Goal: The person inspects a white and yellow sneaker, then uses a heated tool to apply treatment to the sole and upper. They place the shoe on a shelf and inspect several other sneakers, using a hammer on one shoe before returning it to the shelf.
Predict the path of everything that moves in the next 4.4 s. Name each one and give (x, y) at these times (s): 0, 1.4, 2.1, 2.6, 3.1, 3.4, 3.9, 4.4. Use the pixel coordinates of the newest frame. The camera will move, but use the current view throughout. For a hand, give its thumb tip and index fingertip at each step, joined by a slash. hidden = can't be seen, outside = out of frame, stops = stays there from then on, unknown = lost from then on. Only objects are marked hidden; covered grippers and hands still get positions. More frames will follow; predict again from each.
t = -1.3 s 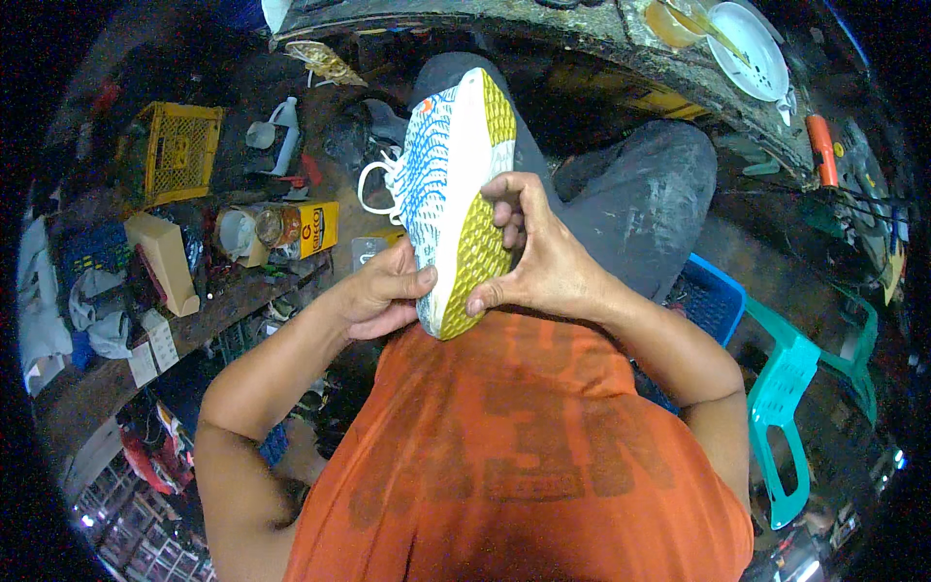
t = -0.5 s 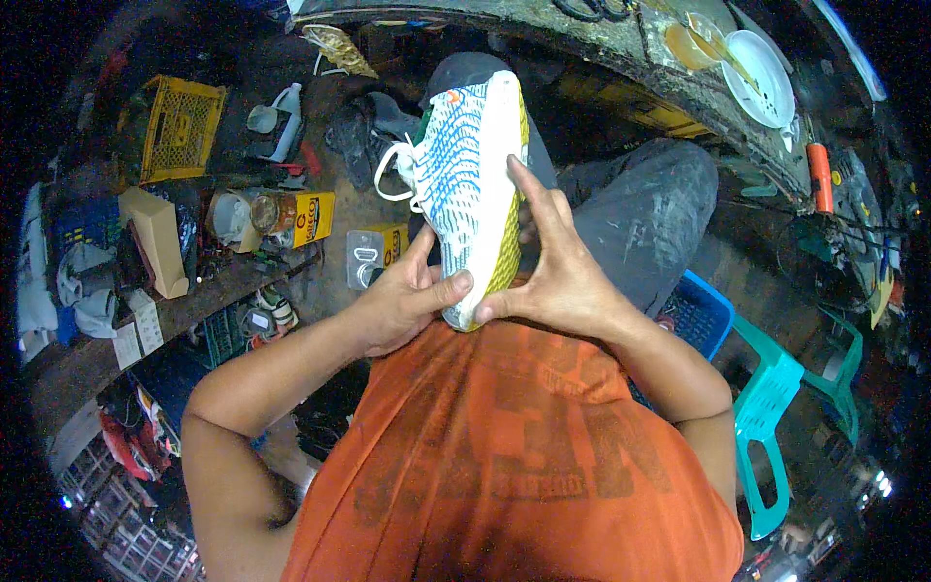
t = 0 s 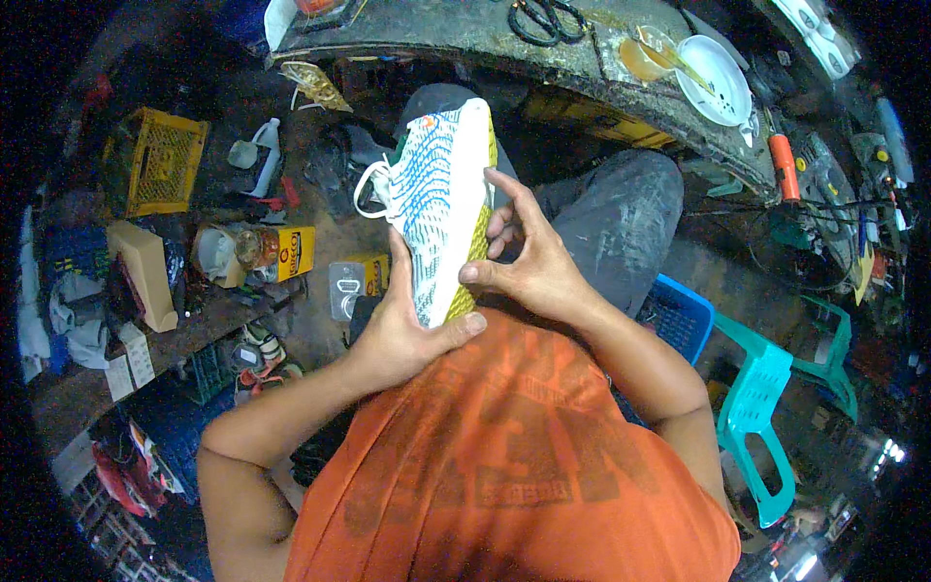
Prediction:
white and blue sneaker with yellow sole: (444, 208) (541, 255) (527, 261) (533, 278) (560, 278) (532, 272) (499, 210) (467, 183)
left hand: (471, 306)/(406, 213) (389, 334)/(397, 266) (383, 264)/(395, 252) (486, 378)/(467, 267) (510, 394)/(516, 317) (456, 296)/(461, 245) (316, 161)/(376, 139) (381, 91)/(450, 80)
right hand: (456, 284)/(488, 183) (664, 324)/(637, 223) (668, 233)/(631, 192) (664, 243)/(638, 221) (676, 244)/(649, 221) (664, 230)/(621, 203) (631, 247)/(604, 206) (651, 255)/(687, 192)

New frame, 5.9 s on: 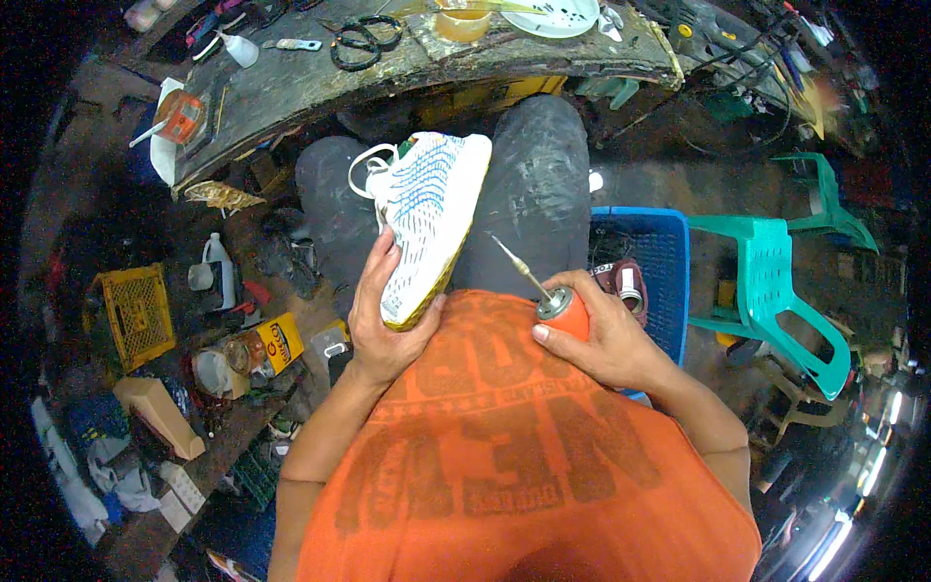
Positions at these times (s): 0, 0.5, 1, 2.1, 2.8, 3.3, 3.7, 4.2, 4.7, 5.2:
white and blue sneaker with yellow sole: (432, 218) (446, 224) stops
orange-handled tool with thin metal tip: (560, 310) (541, 303) (555, 311) (547, 323) (547, 323) (543, 330) (546, 329) (547, 329) (544, 311) (537, 303)
left hand: (436, 298)/(400, 248) (453, 303)/(424, 245) (454, 304)/(433, 247) (458, 302)/(436, 243) (455, 302)/(437, 242) stops
right hand: (538, 335)/(551, 287) (519, 321)/(538, 280) (535, 330)/(552, 290) (528, 349)/(539, 304) (529, 348)/(541, 305) (528, 355)/(537, 309) (529, 351)/(539, 307) (530, 351)/(539, 307) (522, 333)/(536, 290) (515, 325)/(529, 284)

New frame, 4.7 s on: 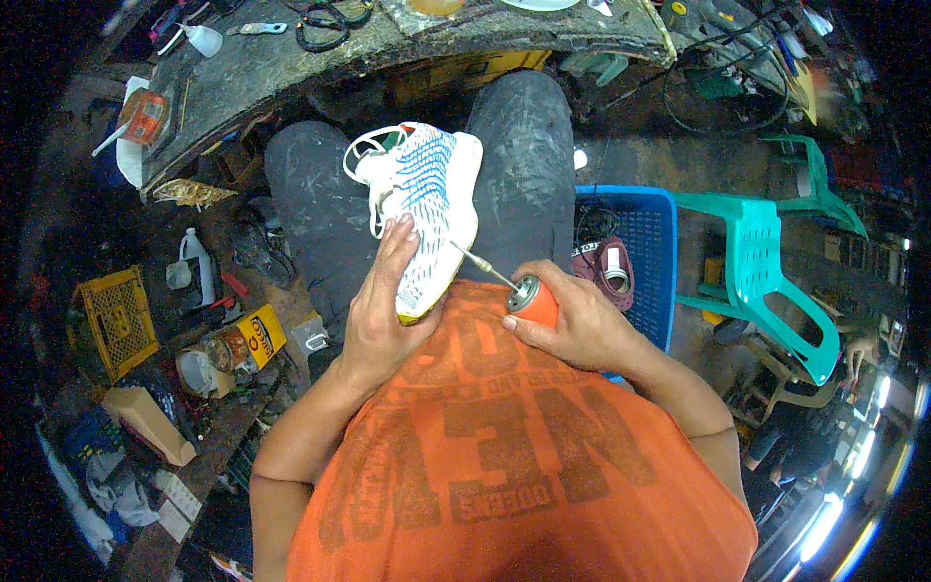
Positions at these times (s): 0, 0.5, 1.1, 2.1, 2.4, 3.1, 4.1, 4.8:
white and blue sneaker with yellow sole: (431, 211) (430, 211) (427, 210) (426, 211) (423, 211) (397, 214) (410, 220) (411, 223)
orange-handled tool with thin metal tip: (531, 300) (523, 292) (519, 296) (512, 317) (522, 293) (622, 210) (497, 285) (496, 289)
left hand: (437, 293)/(414, 232) (433, 296)/(416, 236) (429, 300)/(415, 237) (429, 299)/(411, 235) (428, 294)/(408, 234) (386, 278)/(344, 227) (406, 279)/(354, 230) (411, 283)/(355, 234)
right hand: (509, 325)/(522, 277) (501, 316)/(515, 272) (496, 322)/(511, 274) (494, 343)/(502, 293) (499, 318)/(511, 275) (633, 213)/(609, 175) (487, 321)/(484, 244) (485, 327)/(482, 252)

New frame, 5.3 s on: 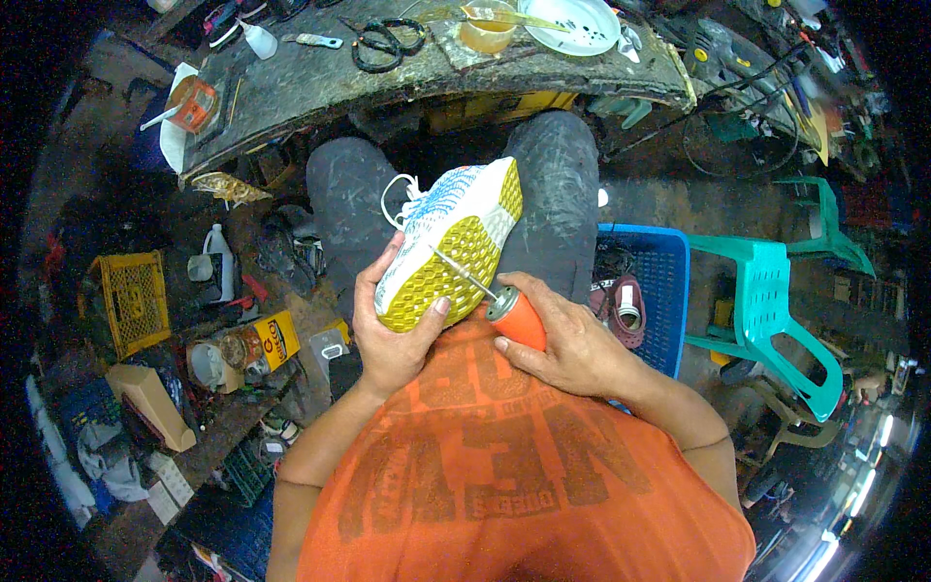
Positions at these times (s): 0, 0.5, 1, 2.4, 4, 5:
orange-handled tool with thin metal tip: (514, 314) (514, 319) (518, 311) (542, 311) (533, 319) (526, 335)
left hand: (443, 301)/(395, 251) (443, 300)/(396, 248) (445, 301)/(401, 251) (464, 311)/(429, 269) (465, 311)/(433, 267) (466, 312)/(436, 265)
right hand: (503, 344)/(509, 278) (502, 349)/(507, 279) (505, 344)/(512, 276) (513, 325)/(533, 295) (508, 332)/(527, 304) (507, 348)/(522, 315)

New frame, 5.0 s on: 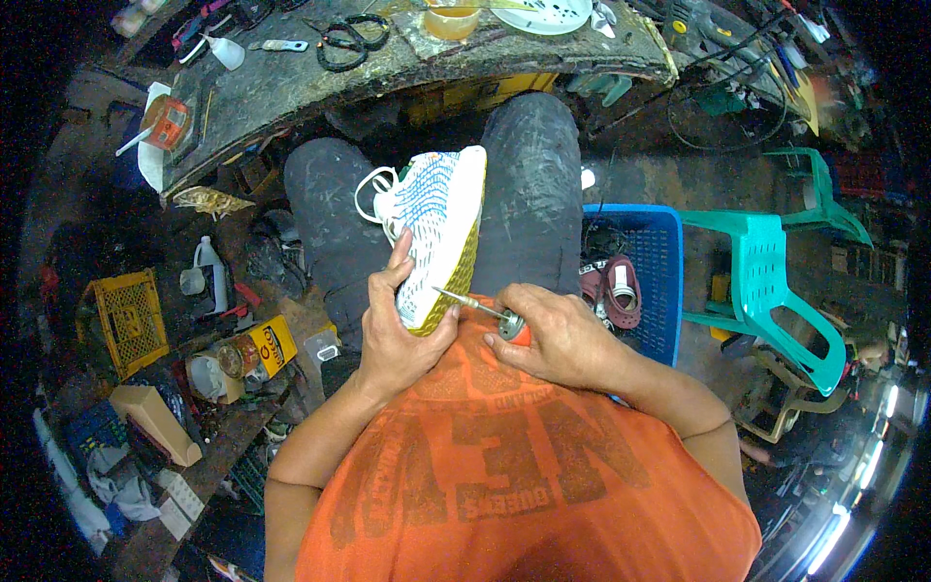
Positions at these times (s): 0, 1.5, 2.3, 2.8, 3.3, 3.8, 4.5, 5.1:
white and blue sneaker with yellow sole: (439, 234) (443, 230) (444, 232) (444, 233) (444, 233) (354, 246) (358, 259) (303, 257)
orange-handled tool with thin metal tip: (512, 326) (538, 303) (543, 293) (543, 287) (543, 271) (580, 240) (502, 229) (528, 229)
left hand: (450, 307)/(413, 261) (450, 312)/(419, 268) (452, 315)/(421, 269) (453, 315)/(421, 270) (450, 311)/(418, 266) (271, 286)/(274, 251) (233, 248)/(272, 239) (263, 77)/(296, 117)
right hand: (493, 341)/(507, 306) (522, 311)/(534, 281) (525, 306)/(535, 280) (526, 298)/(536, 270) (523, 285)/(536, 260) (546, 213)/(551, 182) (463, 205)/(461, 187) (488, 226)/(493, 208)

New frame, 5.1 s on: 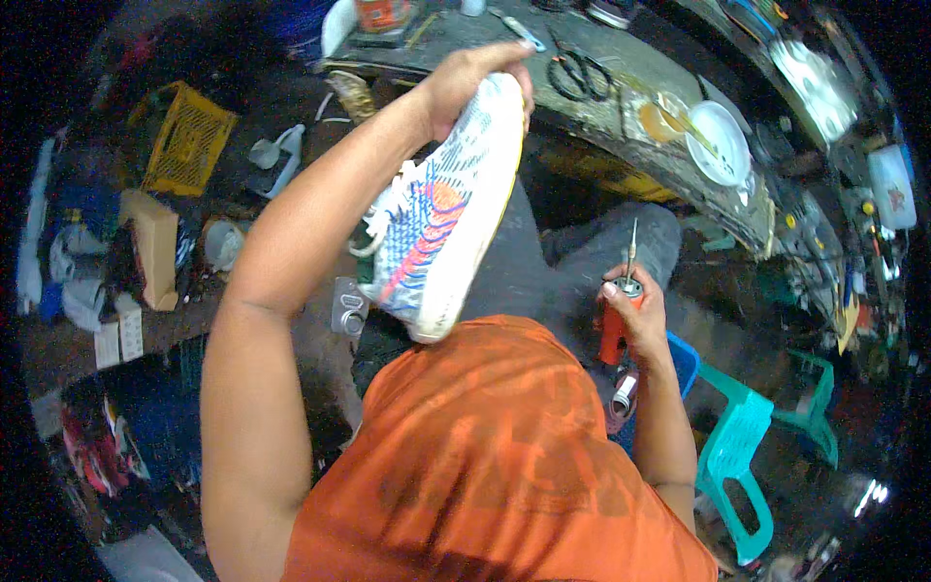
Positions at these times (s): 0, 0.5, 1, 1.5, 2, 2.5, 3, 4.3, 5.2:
white and blue sneaker with yellow sole: (448, 215) (500, 292) (506, 284) (506, 283) (508, 281) (533, 270) (529, 271) (523, 274) (515, 279)
orange-handled tool with thin metal tip: (618, 311) (607, 358) (594, 348) (584, 354) (573, 360) (608, 336) (596, 350) (595, 352) (607, 352)
left hand: (528, 53)/(528, 106) (624, 287)/(586, 299) (621, 279)/(576, 295) (622, 279)/(578, 295) (622, 275)/(581, 292) (646, 241)/(614, 263) (644, 242)/(612, 265) (650, 243)/(618, 264) (652, 246)/(619, 262)
right hand: (594, 291)/(600, 279) (588, 349)/(597, 349) (583, 347)/(585, 344) (576, 353)/(584, 351) (568, 357)/(578, 350) (594, 332)/(599, 333) (589, 344)/(599, 342) (586, 349)/(599, 345) (594, 348)/(606, 347)

